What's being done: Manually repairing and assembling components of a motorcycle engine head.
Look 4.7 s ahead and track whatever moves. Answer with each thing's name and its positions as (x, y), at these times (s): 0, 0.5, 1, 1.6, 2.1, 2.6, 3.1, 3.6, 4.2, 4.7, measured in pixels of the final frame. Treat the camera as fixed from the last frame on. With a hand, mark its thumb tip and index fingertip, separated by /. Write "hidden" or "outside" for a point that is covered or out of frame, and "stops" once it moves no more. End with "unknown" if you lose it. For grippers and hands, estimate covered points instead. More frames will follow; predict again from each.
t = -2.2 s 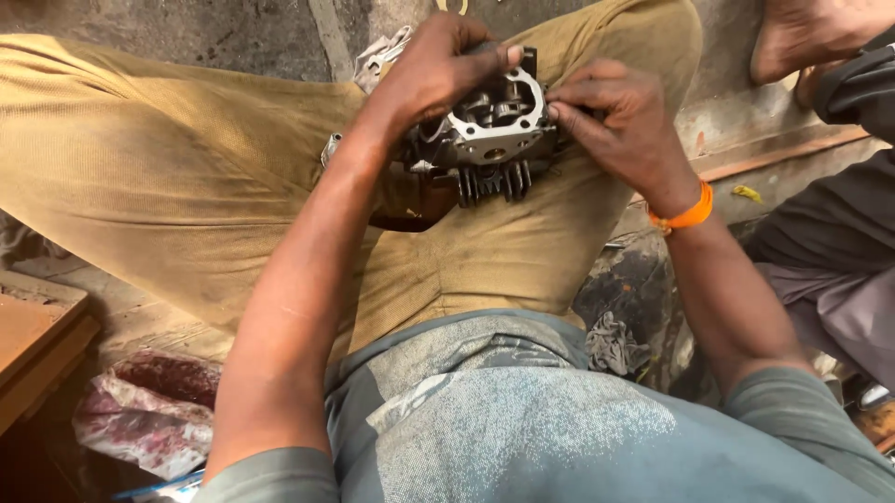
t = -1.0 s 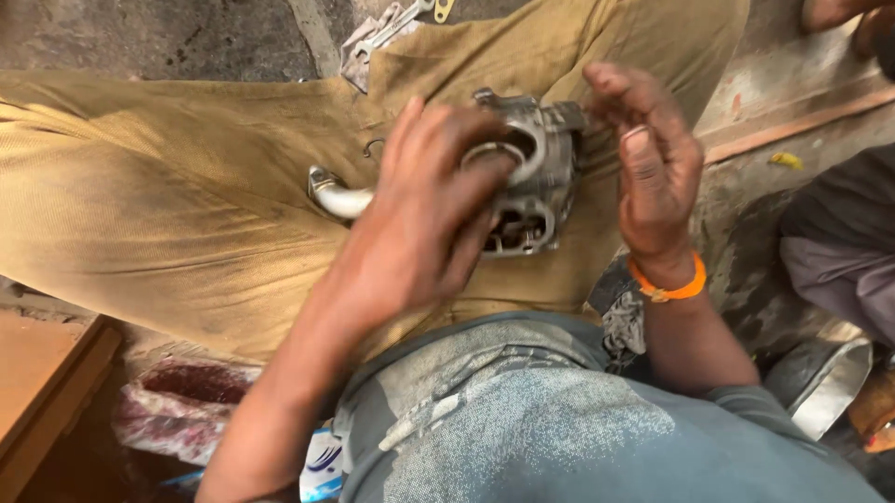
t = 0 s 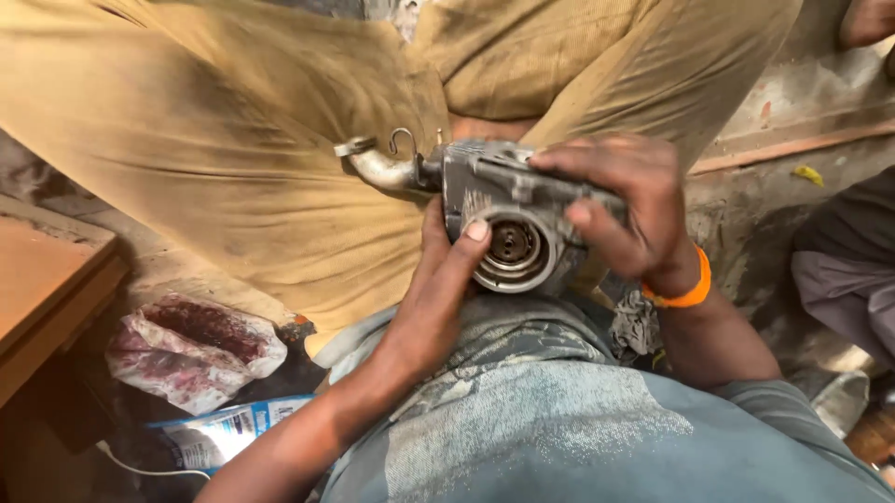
motorcycle cylinder head with curved intake pipe: (506, 212) (489, 242) (459, 214) (497, 145) (481, 124) outside outside outside outside outside
left hand: (478, 223)/(458, 178) (286, 116)/(467, 100) (343, 76)/(477, 95) (363, 97)/(431, 85) (391, 106)/(414, 115) outside outside outside outside outside
right hand: (559, 211)/(540, 160) (530, 495)/(536, 453) (533, 261)/(536, 201) (609, 124)/(552, 98) (573, 84)/(497, 80) outside outside outside outside outside

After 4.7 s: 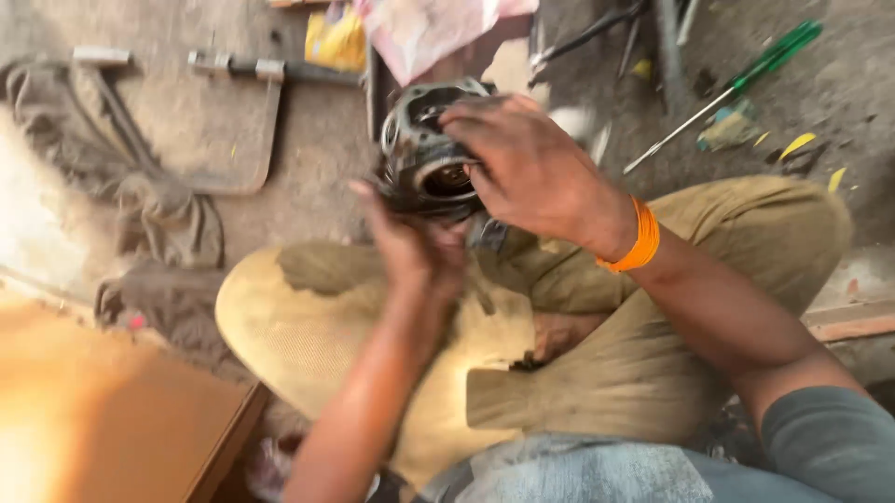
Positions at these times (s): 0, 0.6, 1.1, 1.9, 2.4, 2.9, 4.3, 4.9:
motorcycle cylinder head with curved intake pipe: (441, 147) (462, 152) (448, 137) (449, 135) (449, 136) (450, 140) stops
left hand: (368, 174)/(430, 149) (460, 208)/(535, 197) (426, 192)/(442, 203) (367, 127)/(399, 130) (378, 129)/(398, 128) (398, 131)/(409, 139) (404, 153)/(407, 142) (410, 161)/(394, 155)
right hand: (470, 159)/(458, 123) (511, 139)/(514, 121) (503, 114)/(497, 106) (494, 131)/(489, 121) (494, 127)/(491, 123) (493, 126)/(493, 122) (497, 140)/(495, 138) (496, 149)/(488, 134)

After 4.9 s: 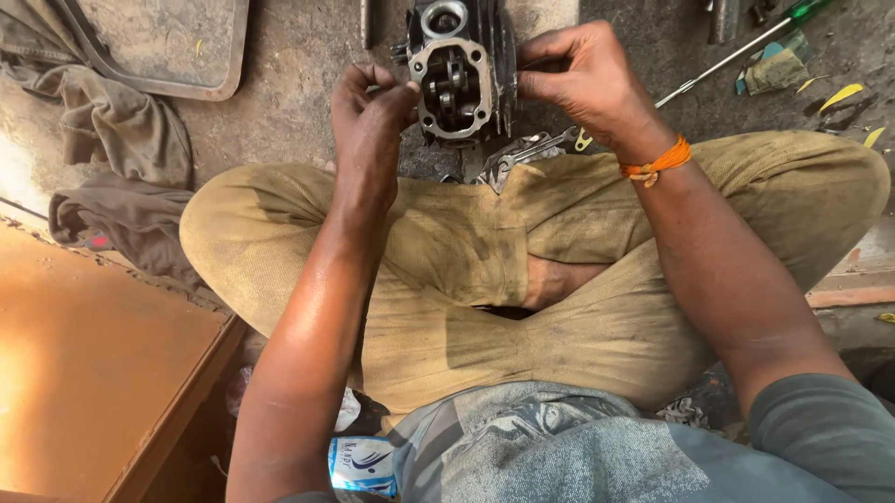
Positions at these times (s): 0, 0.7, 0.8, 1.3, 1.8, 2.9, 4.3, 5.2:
motorcycle cylinder head with curved intake pipe: (459, 75) (458, 67) (456, 69) (454, 79) (472, 95) (519, 104) (488, 124) (461, 93)
left hand: (411, 90)/(393, 81) (408, 79)/(399, 64) (407, 78)/(402, 62) (407, 83)/(400, 67) (513, 116)/(380, 60) (476, 144)/(447, 9) (389, 119)/(345, 84) (388, 120)/(405, 122)
right hand: (513, 83)/(505, 63) (523, 77)/(517, 67) (525, 72)/(516, 58) (517, 84)/(506, 67) (674, 20)/(585, 11) (592, 94)/(544, 38) (537, 73)/(542, 55) (519, 83)/(529, 75)

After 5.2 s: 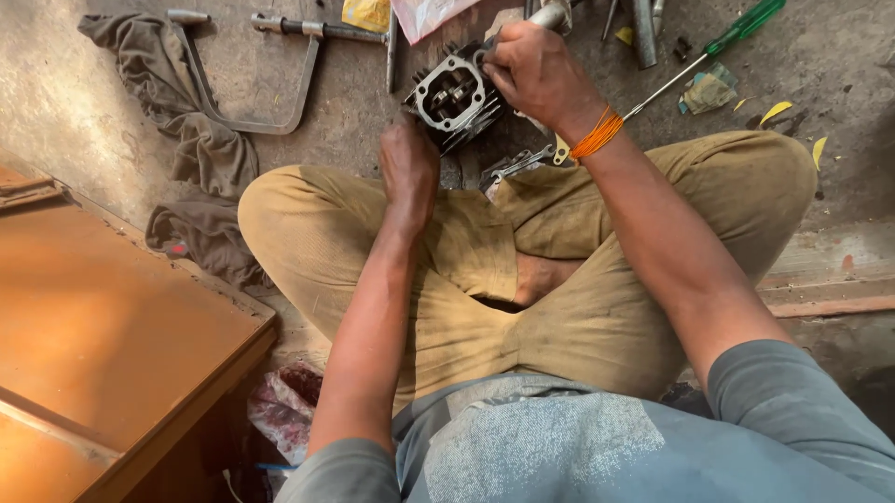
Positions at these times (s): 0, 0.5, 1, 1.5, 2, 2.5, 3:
motorcycle cylinder head with curved intake pipe: (454, 98) (454, 99) (457, 103) (463, 105) (475, 94) (501, 98) (529, 109)
left hand: (409, 135)/(422, 139) (412, 139)/(413, 133) (416, 134)/(417, 139) (423, 129)/(420, 124) (475, 150)/(421, 77) (446, 129)/(444, 61) (465, 136)/(467, 141)
right hand: (483, 67)/(491, 64) (484, 68)/(495, 66) (483, 74)/(498, 71) (502, 69)/(515, 64) (543, 54)/(524, 21) (585, 98)/(591, 80) (556, 194)/(574, 190)

